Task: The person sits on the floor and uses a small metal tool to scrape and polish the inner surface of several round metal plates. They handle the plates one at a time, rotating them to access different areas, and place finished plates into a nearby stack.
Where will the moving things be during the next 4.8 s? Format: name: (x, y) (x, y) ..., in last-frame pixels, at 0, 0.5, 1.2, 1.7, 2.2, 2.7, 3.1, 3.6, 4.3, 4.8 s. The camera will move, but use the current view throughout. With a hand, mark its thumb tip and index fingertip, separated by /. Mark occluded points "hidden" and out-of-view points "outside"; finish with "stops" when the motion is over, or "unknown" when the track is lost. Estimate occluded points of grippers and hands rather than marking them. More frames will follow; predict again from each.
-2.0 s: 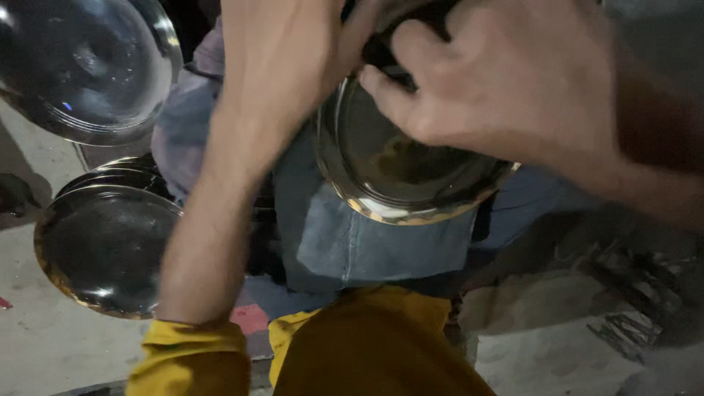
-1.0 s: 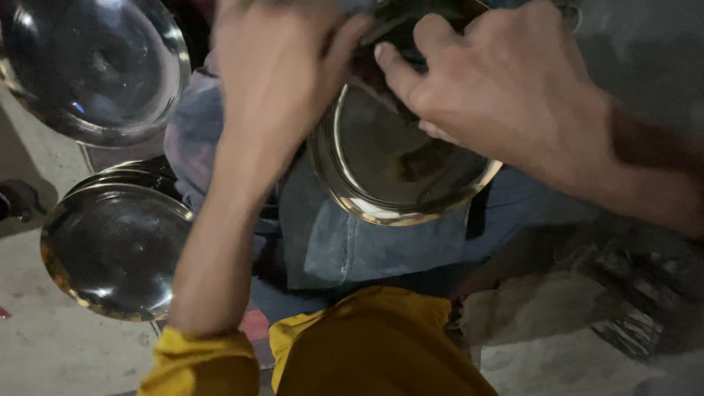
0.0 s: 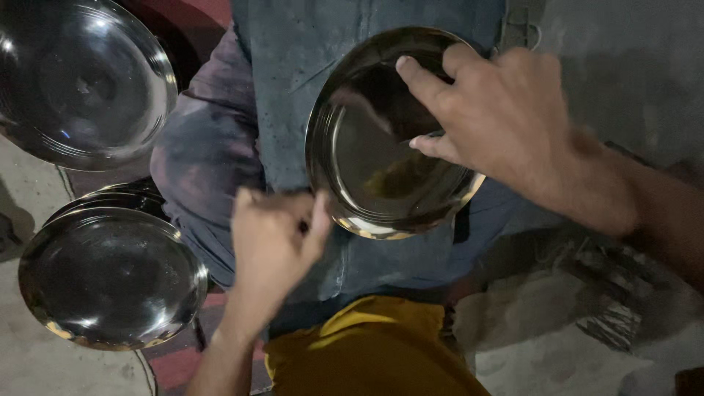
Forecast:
round metal plate: (398, 132) (399, 134) (422, 141) (427, 133) (436, 127) (22, 21) (36, 50) (79, 63) stops
round metal plate: (112, 278) (112, 278) (112, 278) (112, 278) (112, 278) (112, 278) (112, 278) (123, 273) (111, 197) (420, 105)
metal divider tool: hidden hidden hidden (543, 129) (540, 134) (528, 127) (525, 126) (531, 122) (562, 135) (579, 145)
left hand: (321, 187)/(305, 211) (397, 38)/(376, 26) (336, 190)/(314, 167) (332, 137)/(316, 116) (332, 125)/(322, 108) outside outside (65, 218)/(37, 214) outside (377, 109)/(359, 57)
right hand: (421, 150)/(404, 57) (418, 147)/(419, 56) (475, 178)/(528, 108) (507, 125)/(535, 134) (502, 124)/(531, 132) (493, 120)/(523, 125) (492, 118)/(523, 122) (497, 114)/(529, 116) (514, 118)/(557, 124) (580, 143)/(560, 156)

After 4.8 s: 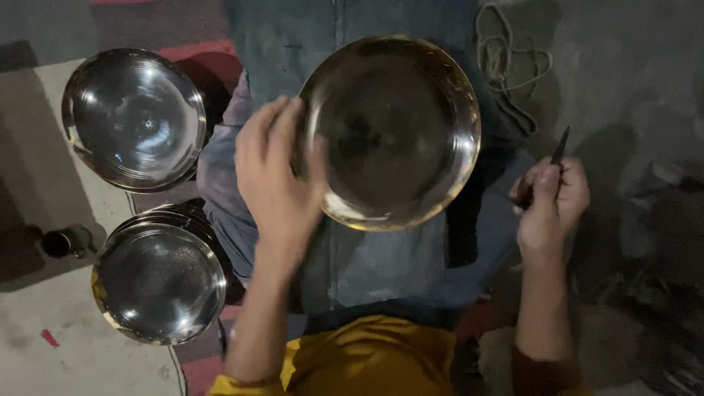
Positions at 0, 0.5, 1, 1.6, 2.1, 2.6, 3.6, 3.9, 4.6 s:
round metal plate: (387, 133) (388, 129) (388, 129) (388, 129) (388, 129) (388, 129) (370, 128) (368, 135) (370, 139)
metal divider tool: (552, 163) (497, 191) (500, 213) (531, 172) (488, 158) (452, 145) (378, 119) (359, 107) (364, 94)
left hand: (326, 138)/(301, 100) (454, 227)/(485, 180) (458, 252)/(490, 206) (418, 190)/(368, 98) (379, 155)/(310, 68) (384, 153)/(303, 75) (294, 89)/(289, 90) (290, 90)/(289, 89) (298, 94)/(295, 94)
right hand: (551, 161)/(538, 175) (498, 193)/(483, 193) (500, 209)/(488, 221) (502, 187)/(516, 174) (445, 175)/(490, 115) (420, 162)/(448, 93) (382, 108)/(343, 103) (360, 113)/(337, 109) (342, 109)/(332, 89)

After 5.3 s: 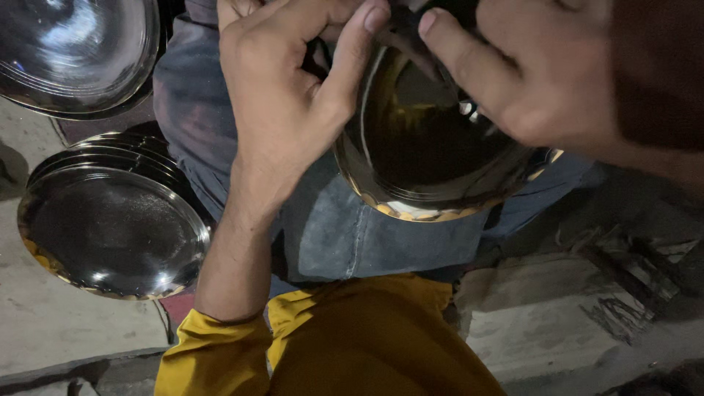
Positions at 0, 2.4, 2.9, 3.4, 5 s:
round metal plate: (451, 99) hidden (443, 100) (442, 113) hidden
metal divider tool: (470, 108) hidden (455, 116) (456, 116) hidden

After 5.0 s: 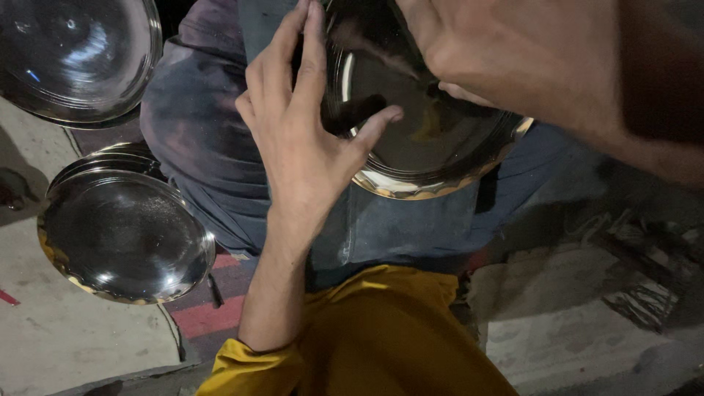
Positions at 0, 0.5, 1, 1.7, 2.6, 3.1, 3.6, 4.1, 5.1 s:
round metal plate: hidden (391, 59) outside (66, 21) stops
round metal plate: (125, 235) (125, 235) (125, 235) (130, 232) (453, 23) (449, 38) (449, 38) (449, 38) (435, 57)
metal divider tool: hidden hidden (601, 58) (587, 72) (676, 79) (609, 104) (547, 96) (547, 82) (458, 46)
left hand: (393, 119)/(312, 23) (255, 58)/(245, 35) outside (36, 211)/(28, 218) outside (435, 77)/outside (451, 50)/outside (449, 51)/outside unknown

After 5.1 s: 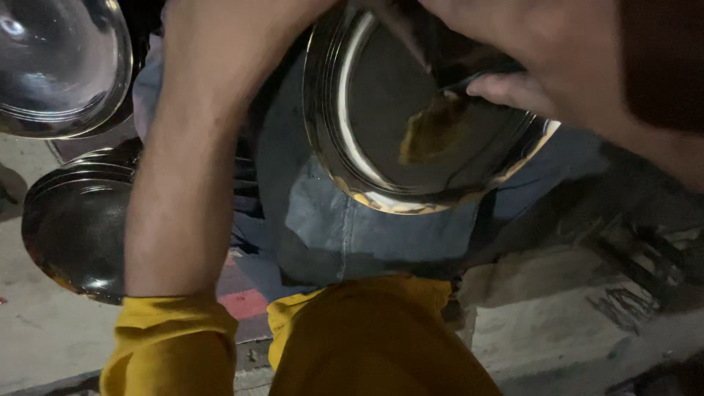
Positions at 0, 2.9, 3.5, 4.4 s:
round metal plate: (435, 82) (442, 106) (428, 111) (426, 103)
metal divider tool: (460, 84) (449, 111) (457, 120) (613, 136)
right hand: (460, 94)/(425, 1) (469, 105)/(563, 54) (495, 146)/(585, 88) (571, 121)/(673, 94)

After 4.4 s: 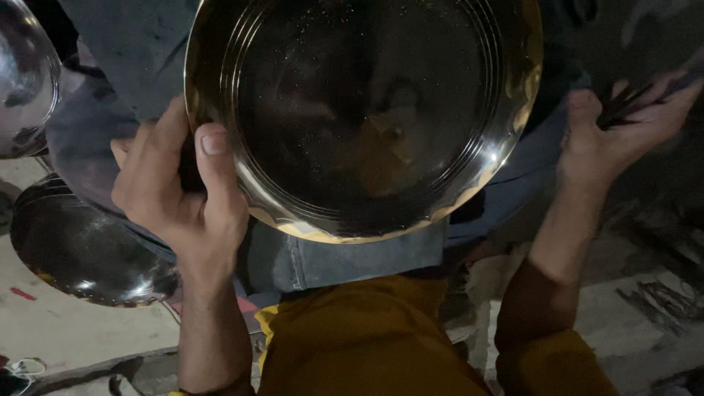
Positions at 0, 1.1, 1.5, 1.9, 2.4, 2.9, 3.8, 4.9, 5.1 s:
round metal plate: (363, 88) (71, 115) outside outside stops
round metal plate: (93, 242) (93, 242) (93, 242) (113, 232) outside (348, 68) (387, 52) (387, 52) (366, 78)
metal divider tool: (629, 105) (638, 89) (625, 85) (634, 92) (649, 80) outside (507, 142) (455, 88) (362, 93)
left hand: (213, 130)/(200, 100) outside outside (5, 210)/outside outside (133, 61)/(107, 8) (371, 120)/outside (321, 96)/outside (202, 70)/(169, 52)
right hand: (574, 90)/outside (590, 56)/(669, 42) (592, 43)/(633, 45) (605, 36)/(653, 32) (586, 62)/outside (600, 145)/outside (494, 147)/(475, 98) (421, 126)/(387, 31) (359, 68)/(299, 42)

